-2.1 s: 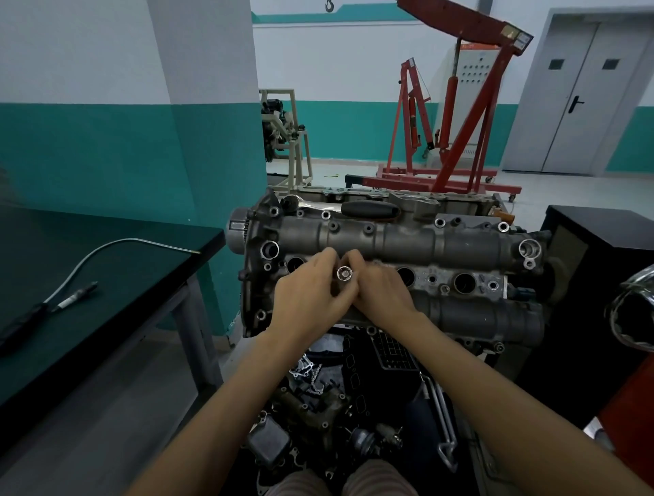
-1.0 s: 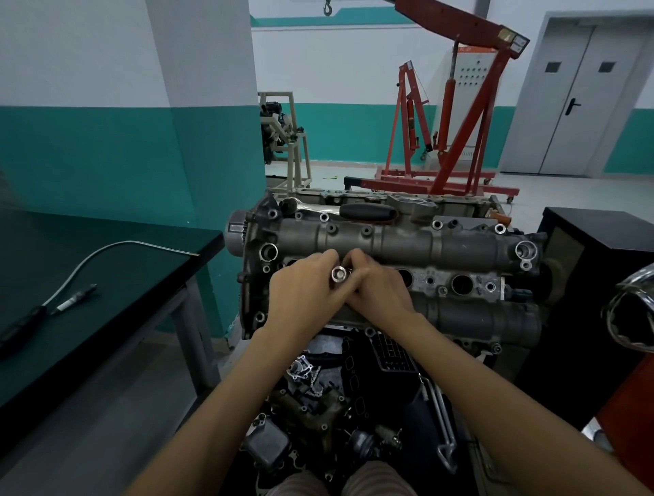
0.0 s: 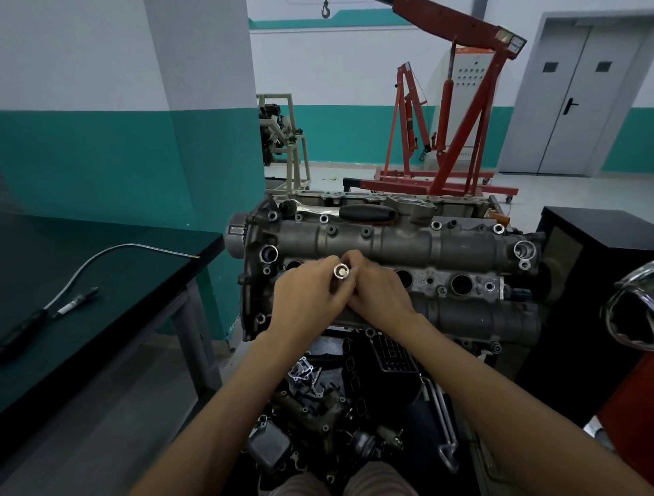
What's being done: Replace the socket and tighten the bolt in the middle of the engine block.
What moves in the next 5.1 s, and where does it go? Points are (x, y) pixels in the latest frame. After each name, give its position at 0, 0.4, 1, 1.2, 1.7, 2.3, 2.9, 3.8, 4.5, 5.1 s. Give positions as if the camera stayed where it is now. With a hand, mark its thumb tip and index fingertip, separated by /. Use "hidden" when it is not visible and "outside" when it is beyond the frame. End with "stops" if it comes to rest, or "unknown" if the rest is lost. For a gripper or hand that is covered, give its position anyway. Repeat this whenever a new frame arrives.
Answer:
left hand: (353, 269)/(331, 286) (354, 264)/(329, 284) (354, 275)/(334, 284) (355, 265)/(327, 285) (354, 274)/(332, 283) (354, 269)/(331, 288) (354, 264)/(332, 285) (362, 266)/(329, 290) (357, 265)/(334, 285) (350, 273)/(344, 290)

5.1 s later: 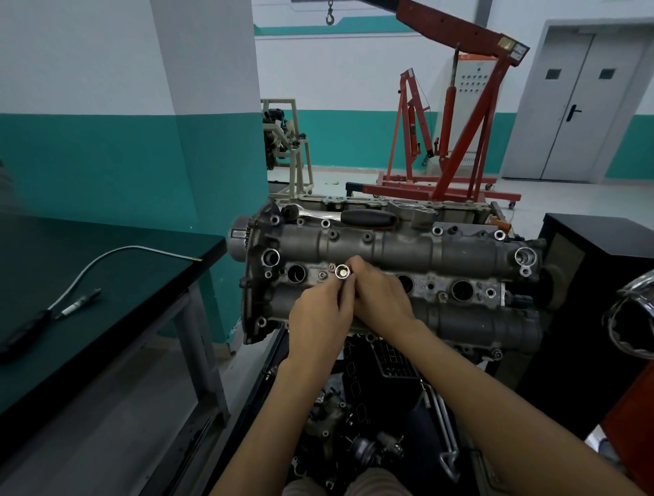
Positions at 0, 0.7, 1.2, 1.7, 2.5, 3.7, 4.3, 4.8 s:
chrome socket extension bar: (342, 272) (336, 278) (341, 282) (335, 283) (343, 278) (335, 282) (342, 284) (342, 282)
right hand: (339, 278)/(347, 271) (335, 283)/(341, 266) (336, 284)/(346, 272) (334, 283)/(345, 273) (337, 280)/(343, 268) (330, 285)/(341, 259) (339, 282)/(347, 271) (336, 282)/(344, 267)

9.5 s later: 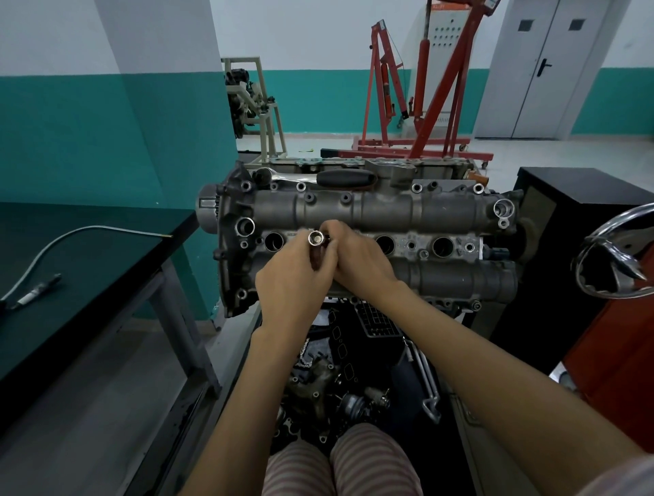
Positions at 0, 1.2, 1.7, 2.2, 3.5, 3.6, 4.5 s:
right hand: (313, 248)/(323, 235) (319, 247)/(326, 240) (319, 243)/(333, 244) (320, 244)/(332, 243) (320, 246)/(330, 243) (321, 248)/(329, 245) (321, 245)/(335, 243)

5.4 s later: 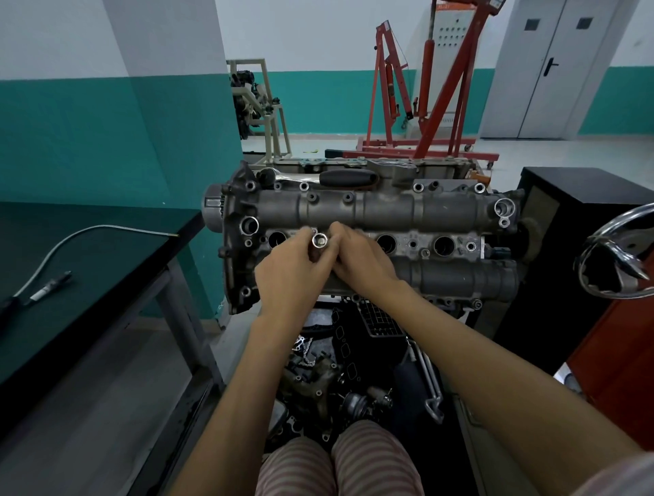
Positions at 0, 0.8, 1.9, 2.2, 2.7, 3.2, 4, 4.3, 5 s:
left hand: (334, 232)/(313, 258) (331, 233)/(318, 257) (335, 234)/(316, 258) (328, 228)/(312, 253) (330, 233)/(313, 250) (332, 233)/(313, 249) (333, 234)/(317, 259) (328, 230)/(319, 246) (336, 227)/(314, 249)

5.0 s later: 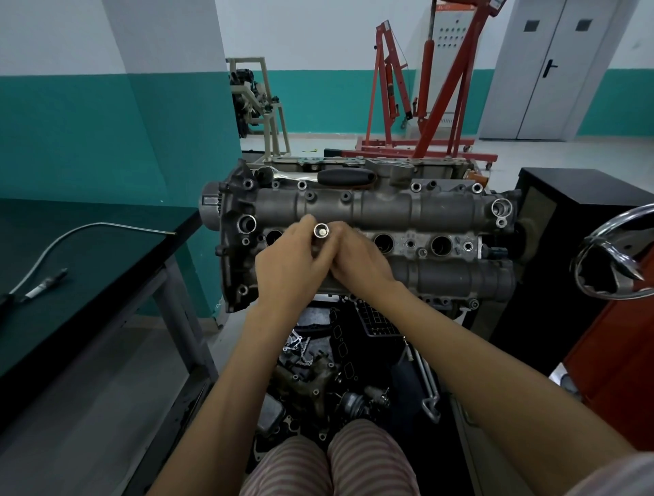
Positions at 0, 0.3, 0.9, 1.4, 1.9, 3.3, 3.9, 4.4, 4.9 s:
left hand: (334, 226)/(312, 248) (330, 228)/(310, 254) (329, 229)/(312, 244) (325, 228)/(306, 252) (332, 239)/(314, 264) (338, 231)/(318, 249) (325, 225)/(313, 249) (333, 237)/(319, 249) (320, 233)/(340, 222)
right hand: (321, 243)/(324, 236) (317, 243)/(326, 238) (317, 246)/(324, 236) (315, 244)/(325, 234) (318, 244)/(328, 237) (319, 242)/(324, 234) (317, 247)/(324, 236) (322, 246)/(325, 230) (313, 268)/(322, 235)

